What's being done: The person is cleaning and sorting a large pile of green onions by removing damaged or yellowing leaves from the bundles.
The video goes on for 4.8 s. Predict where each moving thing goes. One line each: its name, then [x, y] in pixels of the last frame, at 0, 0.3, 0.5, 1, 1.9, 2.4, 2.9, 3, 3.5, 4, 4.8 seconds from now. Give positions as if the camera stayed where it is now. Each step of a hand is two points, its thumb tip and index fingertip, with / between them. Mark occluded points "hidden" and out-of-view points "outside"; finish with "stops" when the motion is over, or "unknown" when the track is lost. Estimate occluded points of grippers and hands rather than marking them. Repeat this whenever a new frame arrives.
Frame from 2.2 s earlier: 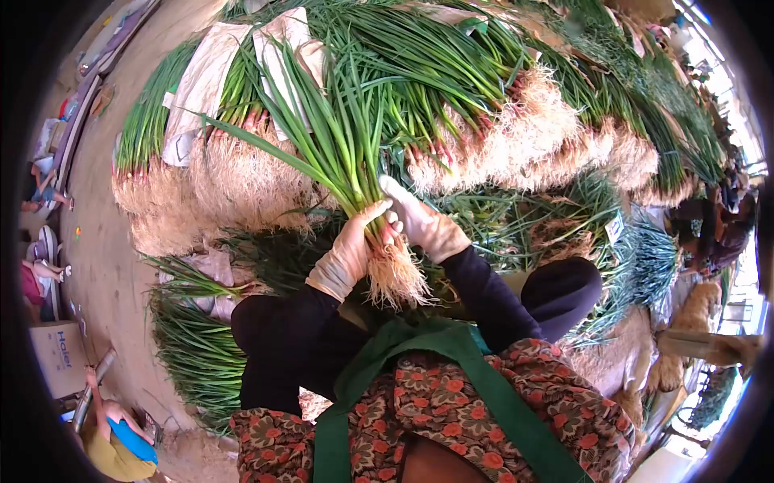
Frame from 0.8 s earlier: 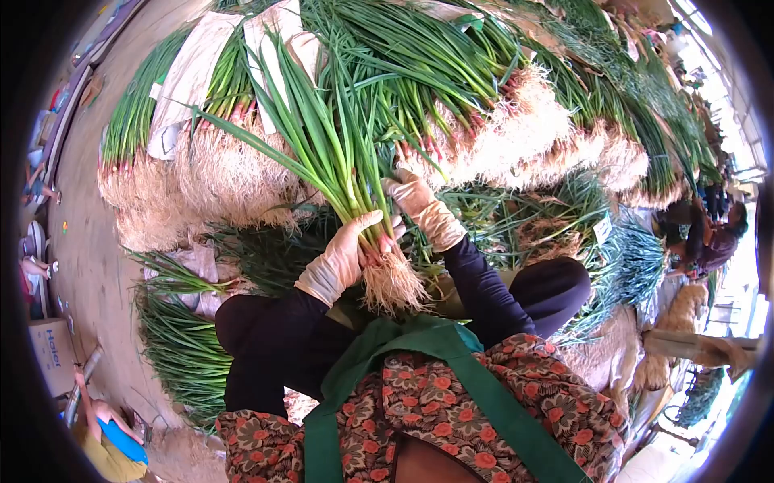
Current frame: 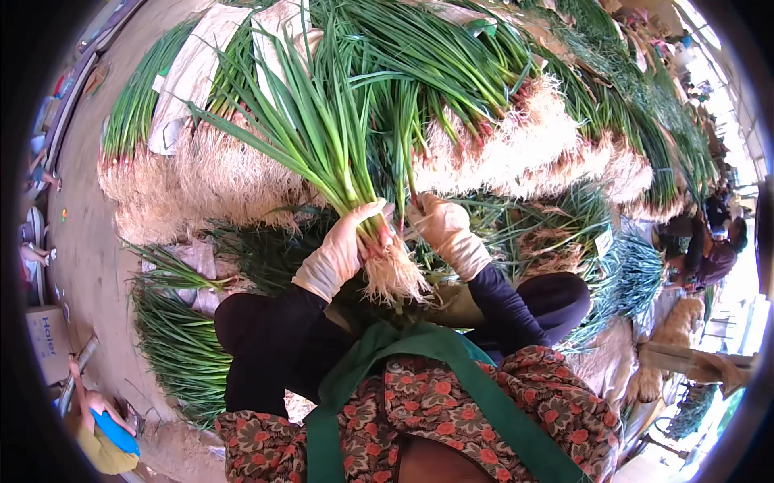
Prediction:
bunch of green onions: [339, 169] [347, 175] [345, 178] [348, 185] [347, 172] [343, 180] [321, 176] [312, 170] [333, 166] [305, 172] [324, 181]
single green onion: hidden hidden hidden hidden hidden hidden hidden hidden hidden [398, 134] [400, 159]
left hand: [375, 201]/[387, 212] [378, 216]/[387, 220] [378, 221]/[386, 224] [383, 228]/[386, 244] [380, 215]/[385, 220] [381, 217]/[389, 230] [352, 219]/[363, 208] [337, 202]/[360, 193] [368, 201]/[376, 199] [334, 207]/[351, 193] [351, 219]/[367, 213]
right hand: [409, 212]/[414, 209] [399, 221]/[393, 220] [385, 203]/[380, 207] [376, 209]/[385, 204] [405, 201]/[407, 200] [403, 198]/[391, 212] [385, 252]/[389, 254] [407, 229]/[403, 225] [386, 239]/[381, 234] [401, 174]/[396, 176] [403, 211]/[404, 212]

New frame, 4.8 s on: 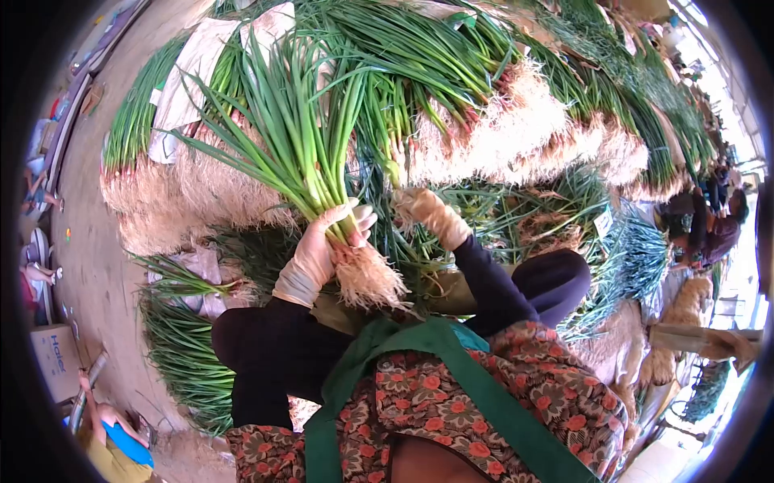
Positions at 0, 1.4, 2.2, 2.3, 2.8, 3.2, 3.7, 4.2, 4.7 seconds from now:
bunch of green onions: [314, 171] [313, 167] [326, 182] [325, 182] [328, 179] [286, 156] [303, 151] [330, 177] [333, 194]
single green onion: [389, 151] [368, 149] [378, 170] [377, 170] [387, 171] hidden hidden hidden hidden
single green onion: hidden hidden hidden hidden hidden hidden [392, 113] [376, 178] [390, 176]
left hand: [341, 205]/[358, 200] [342, 193]/[358, 194] [363, 217]/[374, 219] [363, 216]/[375, 220] [361, 213]/[378, 224] [311, 192]/[334, 167] [334, 189]/[353, 185] [364, 218]/[374, 216] [375, 244]/[382, 246]
right hand: [396, 201]/[398, 202] [376, 198]/[387, 184] [391, 184]/[382, 185] [393, 183]/[383, 182] [392, 183]/[389, 181] [402, 168]/[396, 159] [391, 159]/[392, 155] [395, 274]/[395, 263] [374, 206]/[378, 206]

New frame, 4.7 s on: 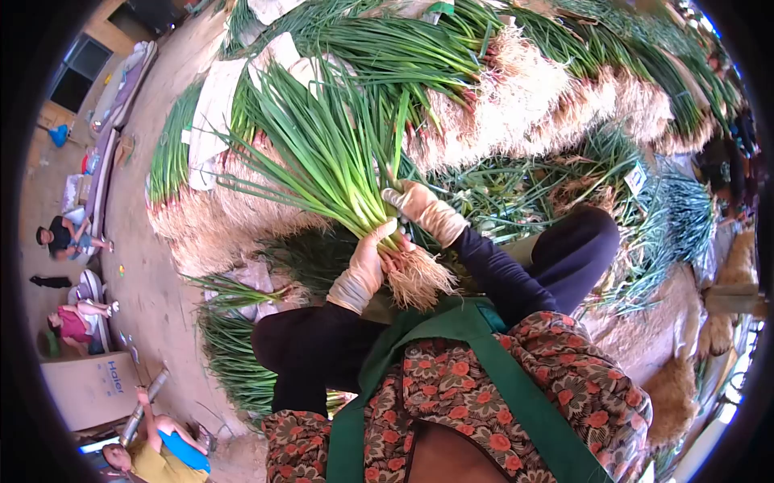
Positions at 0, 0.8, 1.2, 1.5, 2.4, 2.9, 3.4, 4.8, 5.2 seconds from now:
bunch of green onions: [345, 187] [364, 200] [357, 198] [346, 201] [360, 205] [274, 207] [328, 199] [322, 195] [331, 199]
single green onion: [394, 163] [405, 183] [404, 161] hidden hidden hidden hidden hidden hidden
single green onion: hidden hidden hidden hidden hidden hidden hidden [391, 104] [368, 169]
left hand: [388, 226]/[397, 227] [380, 237]/[408, 238] [375, 237]/[403, 238] [352, 253]/[379, 255] [392, 240]/[410, 246] [266, 252]/[296, 230] [365, 234]/[380, 231] [353, 222]/[370, 210] [363, 227]/[381, 229]
right hand: [385, 193]/[392, 193] [426, 197]/[417, 205] [408, 179]/[396, 194] [449, 146]/[443, 156] [408, 187]/[402, 188] [431, 251]/[426, 239] [358, 174]/[363, 183] [401, 123]/[398, 120] [381, 215]/[384, 211]

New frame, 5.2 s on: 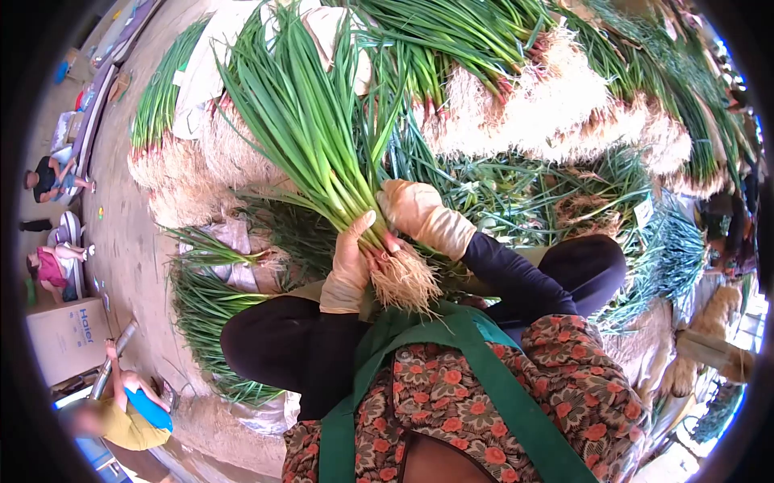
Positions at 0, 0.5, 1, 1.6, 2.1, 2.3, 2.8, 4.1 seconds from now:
bunch of green onions: [331, 175] [328, 175] [337, 180] [287, 175] [308, 159] [326, 172] [343, 174] [308, 153]
single green onion: hidden hidden hidden [429, 79] [435, 80] [421, 127] [507, 102] hidden
left hand: [365, 214]/[384, 219] [343, 220]/[371, 209] [372, 219]/[393, 222] [308, 230]/[334, 203] [332, 212]/[364, 192] [356, 219]/[391, 207] [373, 220]/[403, 210] [344, 203]/[377, 180]
right hand: [386, 200]/[389, 196] [381, 152]/[377, 167] [389, 158]/[390, 170] [444, 172]/[445, 173] [432, 136]/[427, 137] [407, 216]/[415, 204] [449, 169]/[454, 161] [510, 86]/[506, 80]

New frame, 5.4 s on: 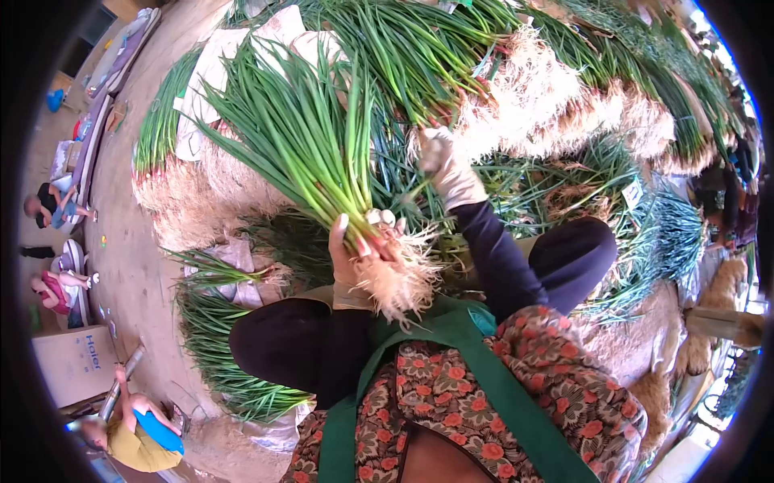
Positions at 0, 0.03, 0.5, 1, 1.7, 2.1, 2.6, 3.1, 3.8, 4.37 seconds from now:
single green onion: hidden hidden hidden hidden [401, 100] [390, 157] [387, 161] hidden hidden hidden
left hand: [340, 219]/[369, 211] [333, 221]/[362, 210] [328, 221]/[356, 205] [362, 213]/[388, 213] [354, 208]/[379, 193] [359, 206]/[389, 197] [360, 213]/[393, 207] [338, 226]/[373, 210] [345, 210]/[378, 188] [374, 211]/[397, 205]
right hand: [433, 137]/[427, 146] [440, 129]/[432, 137] [384, 196]/[392, 197] [382, 184]/[395, 182] [424, 144]/[412, 137] [413, 197]/[411, 222] [396, 175]/[388, 186] [413, 136]/[407, 144] [418, 206]/[427, 206] [382, 178]/[394, 175]

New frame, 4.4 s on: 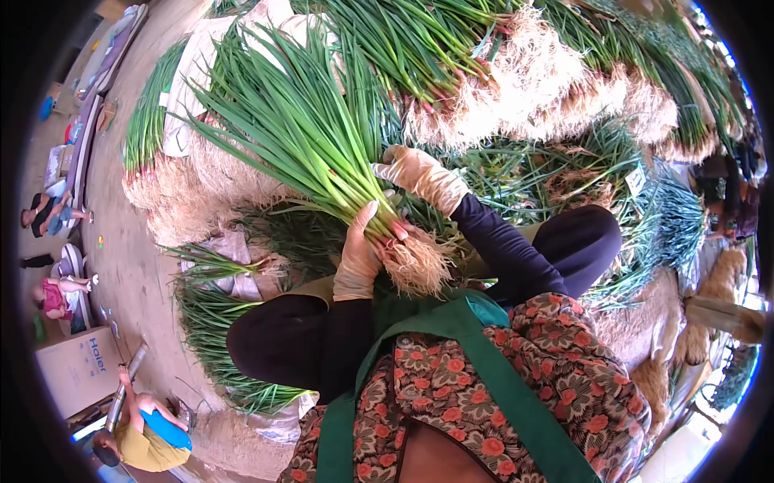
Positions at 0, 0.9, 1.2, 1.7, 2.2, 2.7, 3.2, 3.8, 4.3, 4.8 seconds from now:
bunch of green onions: [331, 171] [316, 169] [305, 170] [292, 178] [287, 182] [286, 171] [291, 180] [320, 166] [314, 170] [302, 181]
single green onion: hidden hidden hidden hidden hidden hidden [360, 106] [371, 145] [362, 162] hidden
left hand: [369, 203]/[394, 195] [364, 209]/[389, 197] [359, 212]/[384, 223] [363, 224]/[392, 243] [359, 226]/[386, 235] [336, 220]/[366, 206] [325, 206]/[354, 186] [350, 206]/[383, 198] [346, 210]/[380, 201] [315, 225]/[354, 201]
right hand: [377, 167]/[390, 163] [396, 183]/[391, 184] [397, 177]/[391, 163] [404, 162]/[401, 160] [432, 147]/[429, 152] [414, 117]/[405, 109] [401, 173]/[399, 162] [395, 183]/[383, 197] [424, 118]/[415, 136] [377, 217]/[366, 217]

